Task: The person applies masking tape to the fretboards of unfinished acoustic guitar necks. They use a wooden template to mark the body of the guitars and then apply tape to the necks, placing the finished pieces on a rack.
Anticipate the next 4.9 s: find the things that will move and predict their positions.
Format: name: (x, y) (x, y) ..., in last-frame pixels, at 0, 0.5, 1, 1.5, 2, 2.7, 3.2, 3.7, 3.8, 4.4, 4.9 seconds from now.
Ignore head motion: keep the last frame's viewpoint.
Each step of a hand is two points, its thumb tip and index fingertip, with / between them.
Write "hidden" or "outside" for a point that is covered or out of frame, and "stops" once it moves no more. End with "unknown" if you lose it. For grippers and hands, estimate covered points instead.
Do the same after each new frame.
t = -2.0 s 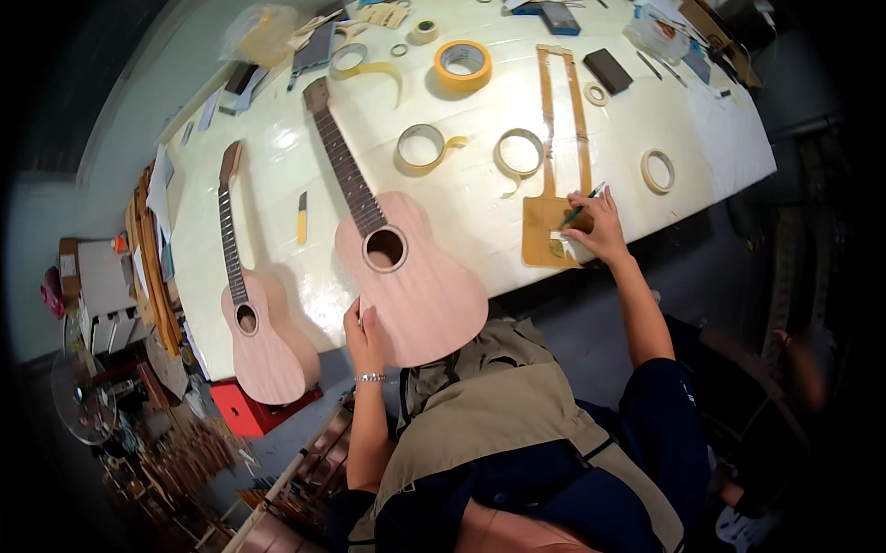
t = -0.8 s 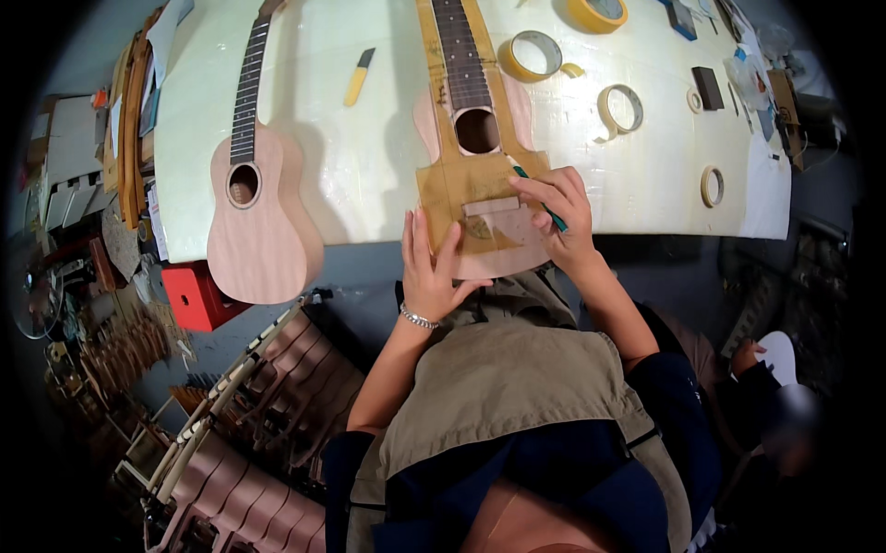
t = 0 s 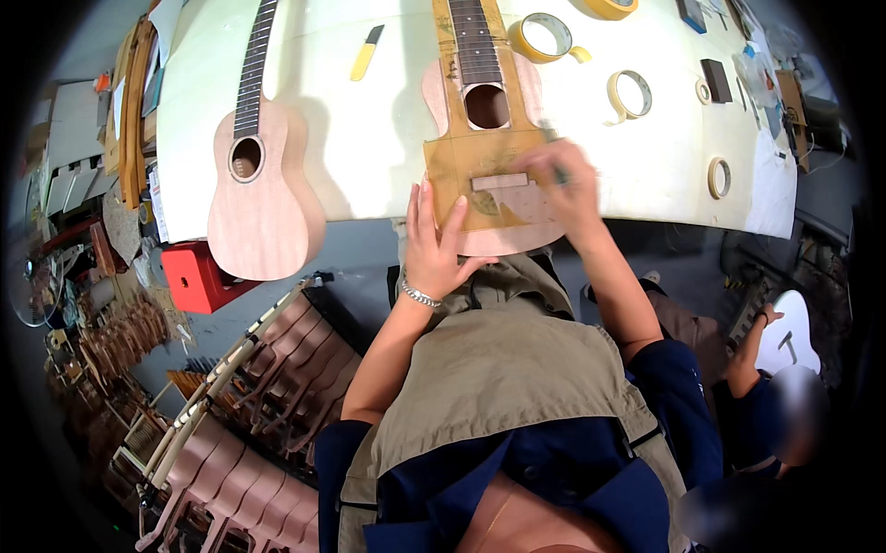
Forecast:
tan guitar-shaped template: (489, 141) (403, 114) (256, 134) (277, 164) (287, 165) (288, 165) (589, 152) (653, 150) stops
green pencil: (556, 166) (534, 127) (307, 135) (313, 159) (299, 225) (352, 151) (673, 210) (689, 168) (678, 137) stops
cream masking tape roll: (630, 94) (630, 94) (630, 94) (630, 94) (630, 94) (630, 94) (630, 94) (630, 94) (630, 94) (621, 98) (627, 170)
left hand: (496, 258)/(463, 197) (220, 233)/(205, 210) (315, 272)/(256, 216) (320, 275)/(271, 218) (321, 275)/(284, 218) (318, 275)/(283, 218) (261, 250)/(216, 200) (403, 225)/(336, 162) (415, 227)/(345, 166) (467, 197)/(440, 151) (568, 186)/(552, 180)
right hand: (530, 159)/(529, 159) (507, 119)/(533, 140) (309, 156)/(310, 136) (324, 192)/(303, 157) (302, 227)/(295, 211) (341, 163)/(346, 158) (654, 191)/(660, 219) (672, 175)/(675, 173) (663, 153)/(664, 144) (639, 96)/(625, 84) (601, 189)/(615, 155)

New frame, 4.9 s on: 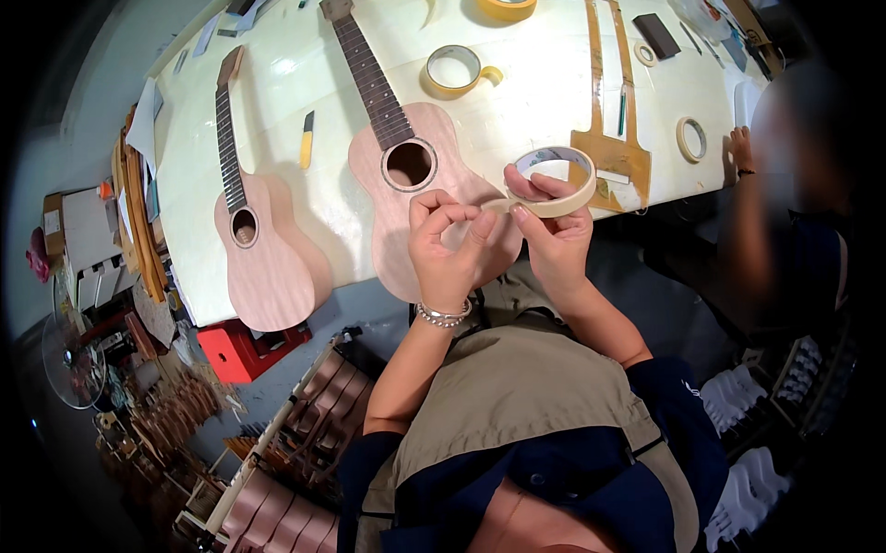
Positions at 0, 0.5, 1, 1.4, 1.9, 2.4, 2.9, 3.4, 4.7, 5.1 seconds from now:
cream masking tape roll: (552, 181) (543, 206) (534, 206) (514, 206) (434, 207) (393, 206) (409, 205) (506, 200) (519, 293) (458, 244)
blade with yellow handle: (306, 141) (306, 141) (306, 141) (306, 141) hidden hidden hidden (304, 137) (460, 237) (225, 249)
left hand: (491, 220)/(476, 218) (423, 246)/(414, 253) (416, 250)/(401, 245) (372, 275)/(327, 255) (333, 233)/(303, 228) (331, 230)/(305, 229) (330, 234)/(308, 226) (310, 153)/(294, 149) (460, 237)/(450, 242) (215, 248)/(220, 243)
right hand: (519, 214)/(525, 175) (505, 207)/(486, 182) (498, 211)/(476, 190) (482, 220)/(471, 208) (430, 228)/(429, 220) (389, 228)/(388, 220) (413, 232)/(411, 227) (482, 217)/(470, 204) (471, 266)/(453, 258) (421, 254)/(429, 232)

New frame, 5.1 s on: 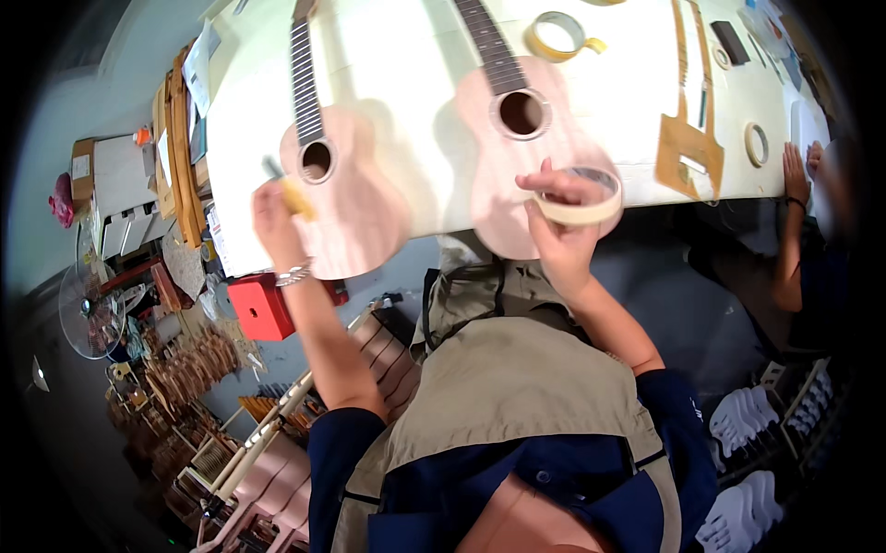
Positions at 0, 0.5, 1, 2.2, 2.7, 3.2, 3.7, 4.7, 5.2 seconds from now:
unfinished wooden ukulele: (522, 116) (522, 116) (522, 116) (522, 116) (522, 116) (522, 116) (501, 133) (366, 36) (366, 36)
unfinished wooden ukulele: (317, 165) (317, 165) (317, 165) (317, 165) (317, 165) (317, 165) (314, 170) (287, 226) (284, 226)
cream masking tape roll: (577, 195) (360, 223) (399, 209) (409, 204) (407, 203) (621, 49) (643, 59) stops
thin yellow tape roll: (556, 36) (556, 36) (556, 36) (556, 36) (556, 36) (556, 36) (556, 36) (556, 36) (526, 130)
blade with yellow handle: (289, 189) (275, 215) (264, 235) (262, 223) (358, 246) (256, 172) (261, 167) (272, 157) (272, 157)
left hand: (277, 188)/(283, 184) (332, 239)/(326, 231) (331, 232)/(321, 237) (267, 217)/(261, 214) (358, 227)/(352, 230) (248, 159)/(252, 157) (313, 100)/(294, 68) (373, 220)/(383, 184) (464, 169)/(445, 143)
right hand: (531, 204)/(549, 179) (359, 234)/(368, 197) (396, 205)/(371, 176) (399, 205)/(374, 178) (392, 210)/(371, 186) (600, 69)/(609, 51) (467, 35)/(441, 30) (565, 62)/(562, 55) (492, 145)/(505, 113)

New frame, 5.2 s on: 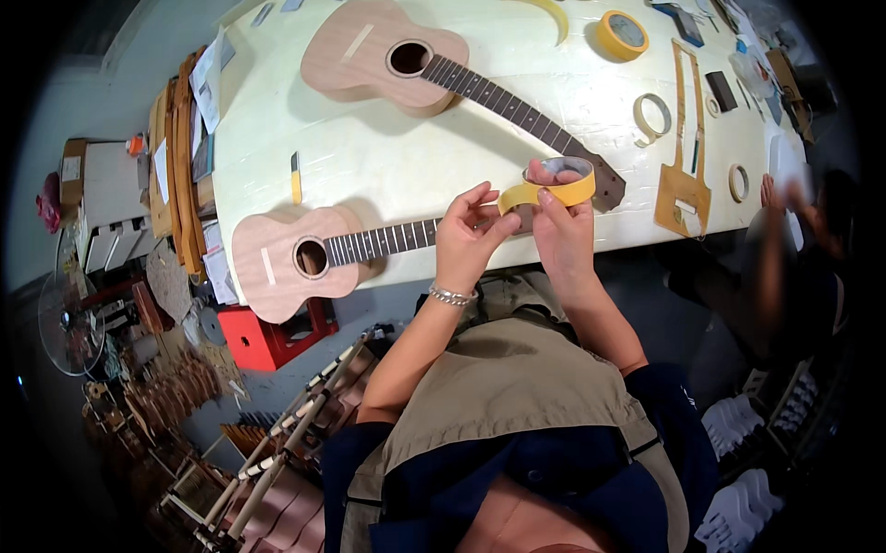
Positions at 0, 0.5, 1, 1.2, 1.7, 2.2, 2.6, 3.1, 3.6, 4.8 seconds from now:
thin yellow tape roll: (559, 181) (583, 206) (589, 206) (585, 207) (585, 213) (570, 203) (565, 202) (569, 239) (528, 230) (578, 201)
blade with yellow handle: (295, 178) (295, 178) (295, 178) (295, 178) (295, 178) (305, 166) (477, 229) (472, 235) hidden (454, 247)
left hand: (512, 215)/(491, 187) (322, 248)/(321, 250) (334, 243)/(310, 232) (326, 249)/(291, 230) (515, 253)/(509, 205) (305, 164)/(297, 171) (479, 234)/(463, 203) (470, 233)/(464, 207) (458, 246)/(450, 246) (332, 261)/(328, 262)
right hand: (543, 197)/(557, 171) (599, 199)/(612, 172) (568, 203)/(610, 174) (565, 206)/(607, 174) (548, 205)/(580, 178) (532, 192)/(550, 164) (528, 192)/(541, 166) (526, 243)/(554, 197) (526, 240)/(527, 187) (616, 189)/(597, 162)

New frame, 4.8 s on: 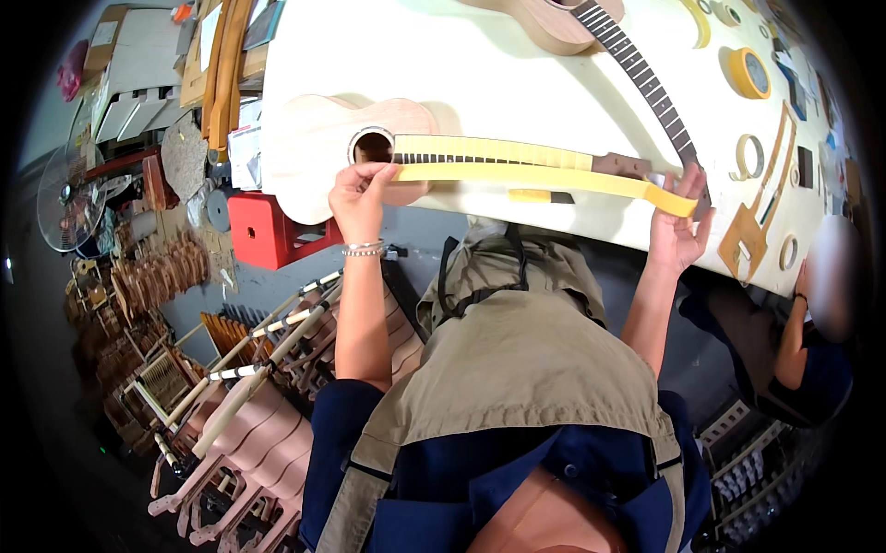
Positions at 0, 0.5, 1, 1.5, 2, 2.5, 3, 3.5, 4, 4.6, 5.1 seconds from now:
thin yellow tape roll: (671, 200) (663, 185) (663, 184) (652, 185) (651, 185) (650, 186) (705, 197) (750, 260) (729, 229) (711, 238) (708, 234)
blade with yellow handle: (540, 196) (540, 196) (540, 196) (540, 196) (554, 199) (569, 185) (575, 108) (566, 105) stops
left hand: (397, 169)/(391, 169) (401, 158)/(395, 151) (415, 181)/(389, 144) (523, 206)/(498, 147) (542, 205)/(539, 194) (570, 180)/(561, 149) (565, 114)/(565, 100) (570, 32)/(563, 32) (566, 7)/outside (569, 47)/(581, 2) (606, 162)/(628, 149)
right hand: (710, 206)/(698, 172) (638, 172)/(696, 154) (631, 170)/(690, 154) (616, 166)/(670, 149) (620, 168)/(651, 148) (614, 170)/(638, 149) (687, 189)/(712, 177) (744, 295)/(756, 281) (707, 214)/(736, 242) (701, 209)/(733, 240) (698, 202)/(722, 217)

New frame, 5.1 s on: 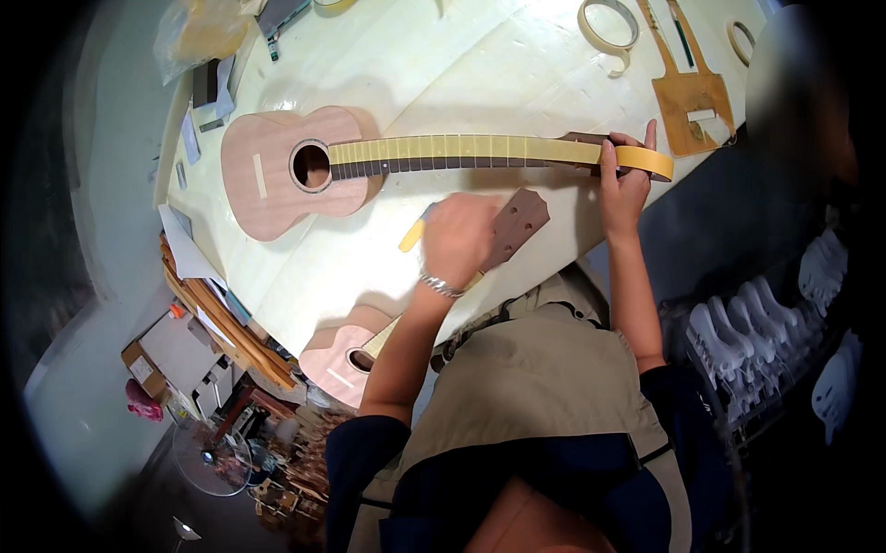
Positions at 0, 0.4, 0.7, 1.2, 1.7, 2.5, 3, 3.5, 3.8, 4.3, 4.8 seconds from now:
thin yellow tape roll: (644, 162) (637, 165) (635, 165) (638, 210) (581, 191) (624, 164) (625, 164) (627, 160) (623, 161) stops
blade with yellow handle: (417, 229) (502, 188) (529, 172) (517, 190) (495, 192) (461, 194) (461, 194) (461, 194) (461, 194) (473, 184) (531, 170)
left hand: (491, 224)/(494, 199) (501, 186)/(489, 171) (530, 167)/(515, 134) (520, 178)/(510, 146) (504, 197)/(495, 195) (341, 162)/(333, 157) (337, 165)/(332, 161) (363, 187)/(326, 154) (387, 196)/(335, 154) (489, 195)/(487, 180) (533, 172)/(518, 133)
right hand: (605, 145)/(645, 122) (597, 145)/(632, 120) (595, 145)/(626, 118) (584, 203)/(593, 180) (602, 207)/(611, 149) (591, 151)/(641, 117) (589, 152)/(655, 120) (584, 151)/(624, 122) (581, 148)/(633, 121) (580, 148)/(624, 119) (575, 149)/(615, 118)

